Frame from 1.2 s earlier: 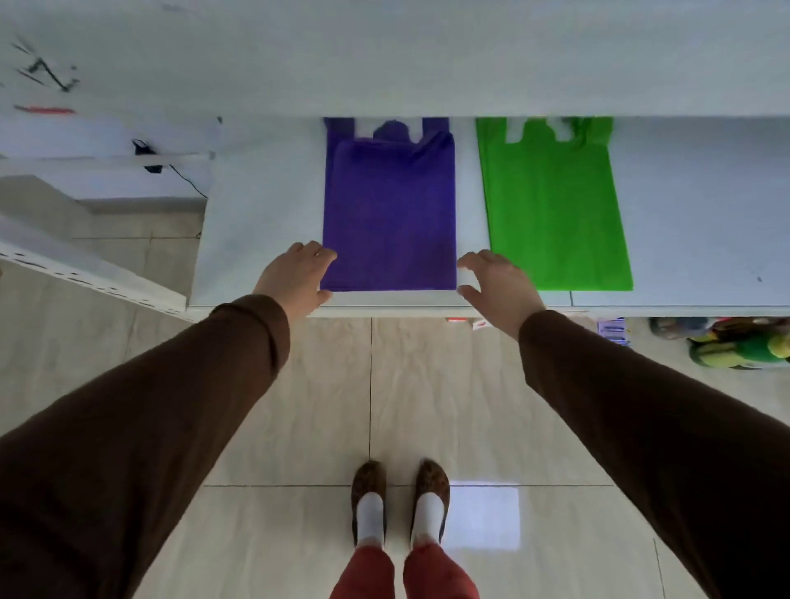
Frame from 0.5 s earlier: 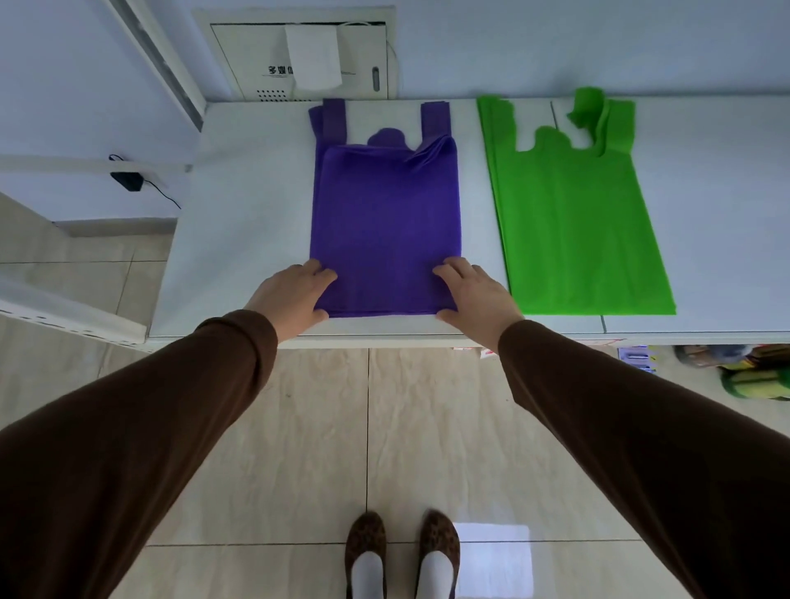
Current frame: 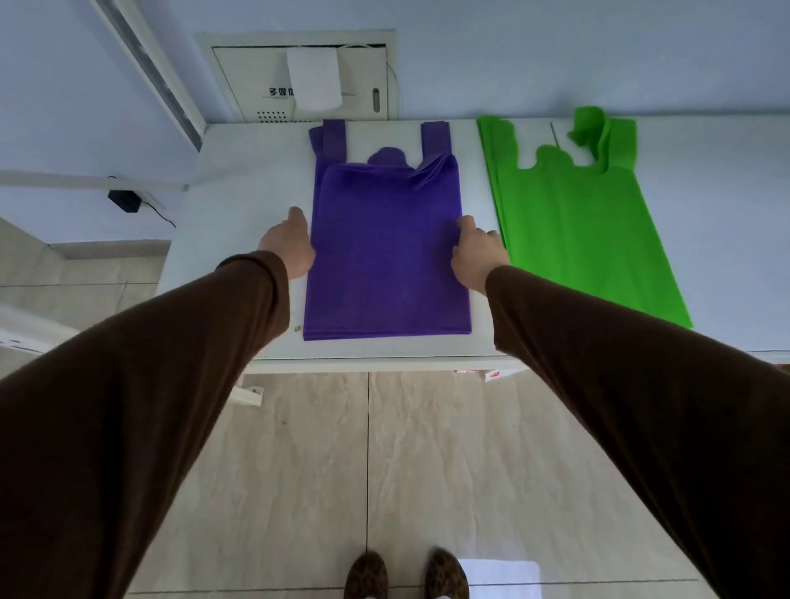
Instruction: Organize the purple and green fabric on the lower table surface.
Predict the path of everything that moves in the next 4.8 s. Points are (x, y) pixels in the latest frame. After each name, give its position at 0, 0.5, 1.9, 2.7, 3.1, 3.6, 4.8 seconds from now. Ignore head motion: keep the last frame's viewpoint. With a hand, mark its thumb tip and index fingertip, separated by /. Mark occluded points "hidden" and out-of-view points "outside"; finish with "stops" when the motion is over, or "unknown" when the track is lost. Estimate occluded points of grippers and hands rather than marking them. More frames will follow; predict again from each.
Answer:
stack of green fabric bags: (580, 237) (580, 237) (599, 234) (571, 241) (562, 243) (604, 241) hidden
left hand: (303, 245)/(302, 229) (339, 289)/(334, 255) (561, 332)/(569, 283) (506, 225)/(500, 217) (503, 222)/(494, 197) (578, 336)/(581, 287) unknown
right hand: (463, 248)/(463, 227) (456, 292)/(463, 253) (665, 337)/(650, 300) (665, 222)/(667, 204) (649, 218)/(647, 190) (681, 335)/(666, 298) unknown

